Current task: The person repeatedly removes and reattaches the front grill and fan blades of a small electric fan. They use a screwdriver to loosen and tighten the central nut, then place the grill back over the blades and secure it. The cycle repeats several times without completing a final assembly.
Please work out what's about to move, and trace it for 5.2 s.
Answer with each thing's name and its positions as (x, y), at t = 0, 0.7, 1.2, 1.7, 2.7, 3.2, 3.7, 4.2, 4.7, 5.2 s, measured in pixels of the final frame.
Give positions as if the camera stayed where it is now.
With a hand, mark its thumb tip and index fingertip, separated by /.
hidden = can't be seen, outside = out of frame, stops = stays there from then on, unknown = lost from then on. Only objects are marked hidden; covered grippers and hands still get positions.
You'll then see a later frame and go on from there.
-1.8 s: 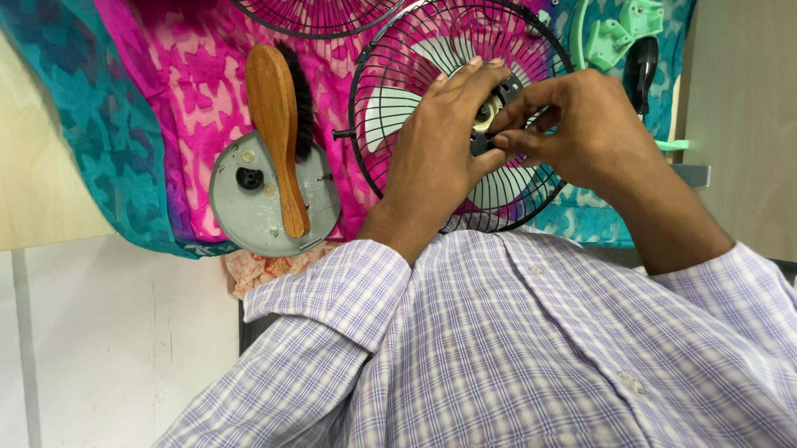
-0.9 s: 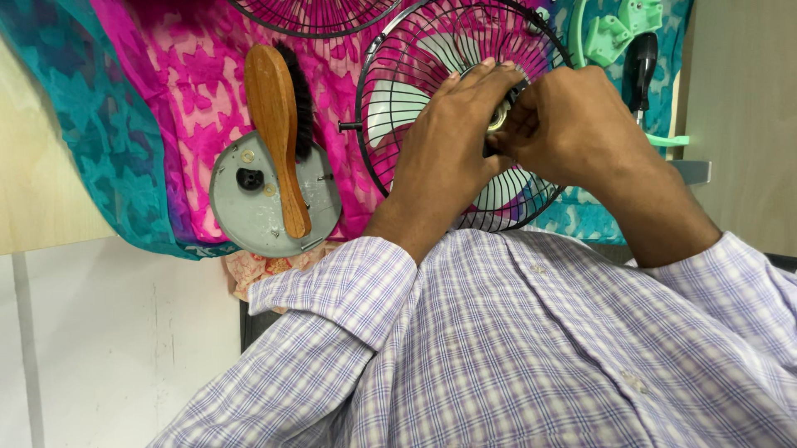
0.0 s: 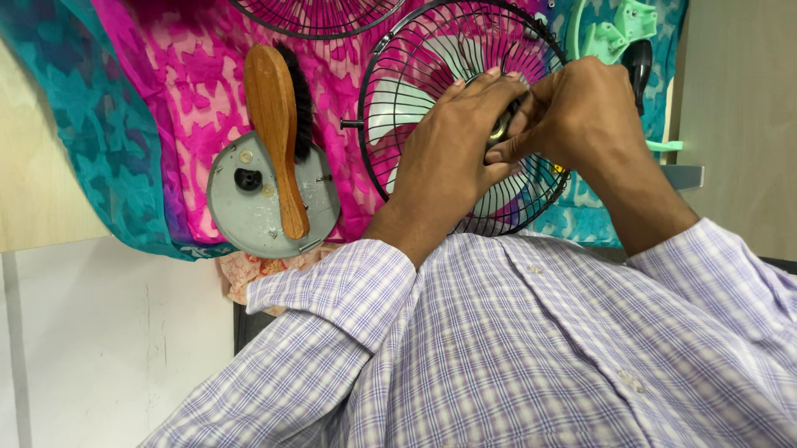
left hand: (513, 163)/(519, 85) (506, 137)/(504, 62) (474, 126)/(492, 59) (460, 122)/(493, 65) (493, 148)/(481, 128) (491, 138)/(496, 79) (476, 128)/(487, 79) (481, 119)/(487, 84) (489, 116)/(483, 75) (494, 122)/(483, 122)
right hand: (504, 150)/(530, 133) (508, 147)/(576, 48) (494, 151)/(580, 47) (494, 153)/(575, 49) (528, 133)/(605, 49) (532, 131)/(605, 50) (532, 131)/(607, 50) (534, 135)/(610, 58) (536, 130)/(608, 53) (532, 130)/(605, 46)

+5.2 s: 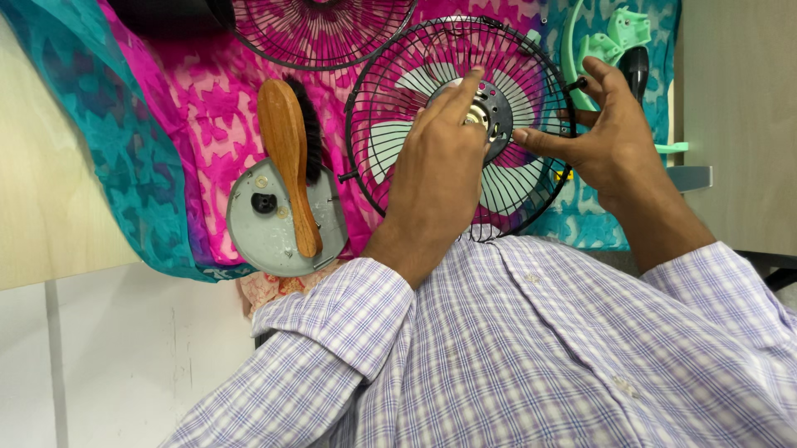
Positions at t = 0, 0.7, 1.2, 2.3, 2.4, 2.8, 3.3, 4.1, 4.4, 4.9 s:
black wire fan grill with motor plate: (466, 126) (468, 123) (467, 121) (476, 123) (476, 122) (483, 122) (481, 119) (487, 129) (493, 135) (493, 140)
mint green fan blades with motor: (463, 132) (463, 130) (464, 129) (471, 130) (471, 129) (473, 131) (469, 133) (464, 140) (467, 145) (467, 150)
small silver screw: hidden hidden hidden hidden hidden hidden (440, 80) (389, 96) (376, 103) hidden
left hand: (481, 137)/(471, 138) (485, 134)/(457, 103) (474, 133)/(456, 111) (457, 78)/(439, 95) (454, 79)/(439, 98) (461, 77)/(449, 88) (437, 67)/(429, 79) (380, 89)/(379, 111) (364, 98)/(373, 119) (346, 117)/(384, 121)
right hand: (522, 142)/(588, 60) (525, 134)/(592, 68) (522, 137)/(587, 68) (534, 139)/(587, 74) (536, 139)/(587, 74) (545, 136)/(592, 80) (546, 128)/(594, 78) (549, 147)/(589, 102) (551, 158)/(584, 113) (548, 162)/(574, 103)

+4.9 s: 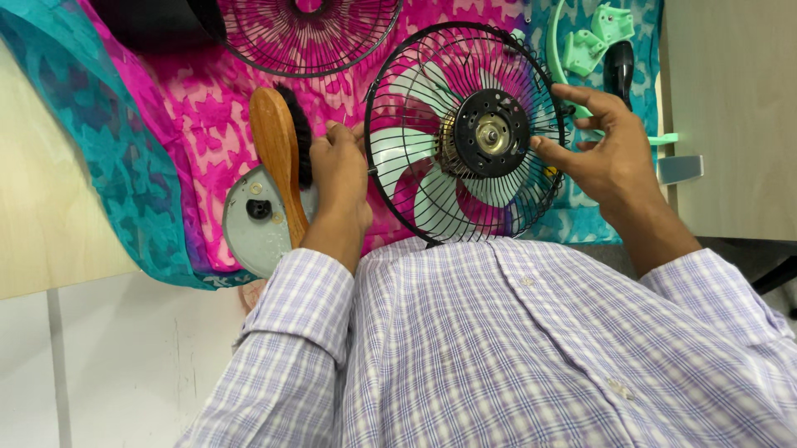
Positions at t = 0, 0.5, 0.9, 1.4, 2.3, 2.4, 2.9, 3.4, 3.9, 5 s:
black wire fan grill with motor plate: (478, 133) (482, 129) (502, 120) (543, 107) (653, 101) (653, 104) (615, 114) (555, 120) (540, 125) (528, 130)
mint green fan blades with motor: (453, 144) (447, 142) (454, 139) (486, 114) (546, 90) (546, 92) (555, 79) (533, 76) (517, 77) (531, 69)
small silver screw: hidden hidden hidden hidden hidden hidden (552, 45) (563, 30) (513, 31) hidden
left hand: (335, 118)/(373, 121) (355, 135)/(378, 132) (376, 125)/(397, 123) (412, 83)/(440, 89) (498, 72)/(494, 91) (500, 63)/(503, 92) (537, 32)/(523, 60) (558, 17)/(538, 30) (502, 17)/(487, 44) (565, 40)/(534, 57)
right hand: (533, 151)/(555, 92) (500, 169)/(529, 101) (521, 161)/(553, 90) (560, 141)/(584, 83) (626, 75)/(571, 73) (620, 84)/(567, 81) (596, 116)/(551, 111) (580, 135)/(540, 128) (608, 147)/(565, 137) (671, 107)/(675, 80)

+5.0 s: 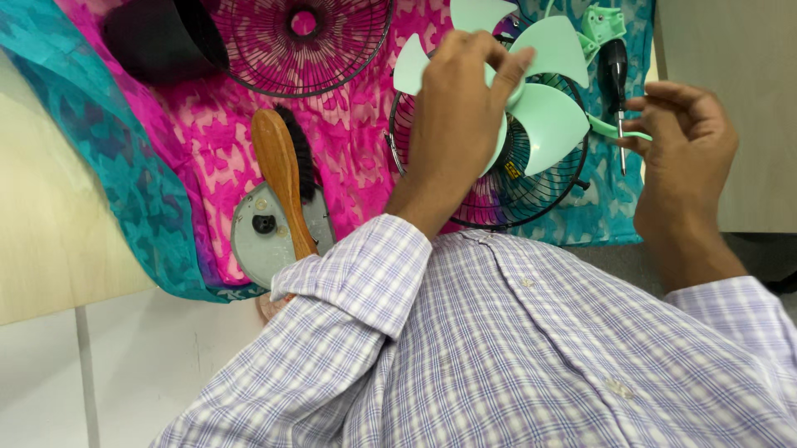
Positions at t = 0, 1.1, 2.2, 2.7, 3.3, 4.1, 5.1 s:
black wire fan grill with motor plate: (498, 144) (459, 132) (444, 136) (439, 130) (435, 120) (405, 75) (463, 105)
mint green fan blades with motor: (496, 87) (478, 77) (519, 88) (525, 88) (521, 71) (543, 110) (468, 119)
left hand: (523, 59)/(499, 75) (413, 164)/(410, 150) (413, 136)/(417, 143) (421, 138)/(412, 150) (418, 117)/(414, 133) (613, 24)/(532, 60) (526, 160)/(506, 99)
right hand: (640, 113)/(642, 87) (477, 130)/(449, 6) (509, 126)/(544, 26) (520, 120)/(554, 34) (513, 95)/(550, 14) (488, 73)/(457, 52) (524, 158)/(519, 165)

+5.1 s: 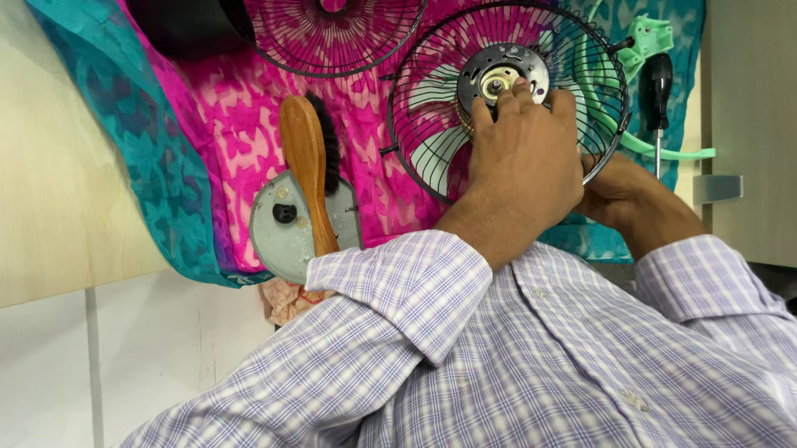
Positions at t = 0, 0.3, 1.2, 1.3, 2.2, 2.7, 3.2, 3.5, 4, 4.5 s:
black wire fan grill with motor plate: (506, 95) (515, 106) (501, 129) (502, 127) (479, 118) (475, 122) (475, 122) (478, 127) (499, 129) (483, 123)
mint green fan blades with motor: (501, 109) (499, 114) (484, 115) (487, 114) (475, 114) (473, 118) (473, 121) (472, 124) (479, 127) (470, 123)
left hand: (567, 160)/(552, 93) (567, 187)/(556, 128) (481, 138)/(423, 56) (481, 119)/(372, 63) (408, 123)/(400, 123) (403, 127)/(394, 126) (401, 128)/(396, 129) (407, 145)/(394, 135) (441, 154)/(414, 133) (429, 163)/(408, 155)
right hand: (555, 155)/(548, 162) (664, 95)/(678, 79) (536, 118)/(610, 65) (536, 114)/(604, 83) (524, 92)/(586, 68) (527, 87)/(578, 65) (533, 81)/(574, 60) (544, 90)/(590, 63) (574, 100)/(605, 72) (548, 83)/(577, 45)

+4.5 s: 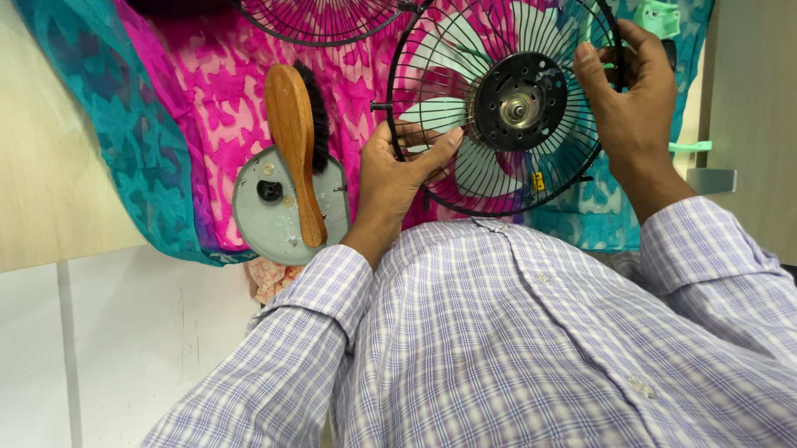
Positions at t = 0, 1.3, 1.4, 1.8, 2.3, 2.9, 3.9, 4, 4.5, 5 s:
black wire fan grill with motor plate: (511, 100) (511, 101) (512, 100) (512, 104) (508, 110) (496, 106) (482, 98) (483, 95) (480, 90) (477, 92)
mint green fan blades with motor: (497, 100) (500, 101) (500, 100) (491, 96) (484, 100) (484, 100) (473, 97) (472, 96) stops
left hand: (455, 138)/(431, 130) (455, 135)/(428, 133) (455, 136)/(429, 133) (454, 150)/(429, 138) (451, 175)/(428, 160) (446, 165)/(424, 155) (431, 153)/(407, 135) (431, 146)/(404, 123) (418, 134)/(399, 119) (418, 133)/(397, 119)
right hand: (581, 60)/(614, 22) (580, 61)/(613, 24) (578, 59)/(613, 24) (584, 65)/(620, 27) (570, 74)/(616, 26) (554, 58)/(583, 16) (531, 42)/(567, 2) (531, 38)/(562, 0) (535, 38)/(561, 5) (525, 34)/(563, 2)

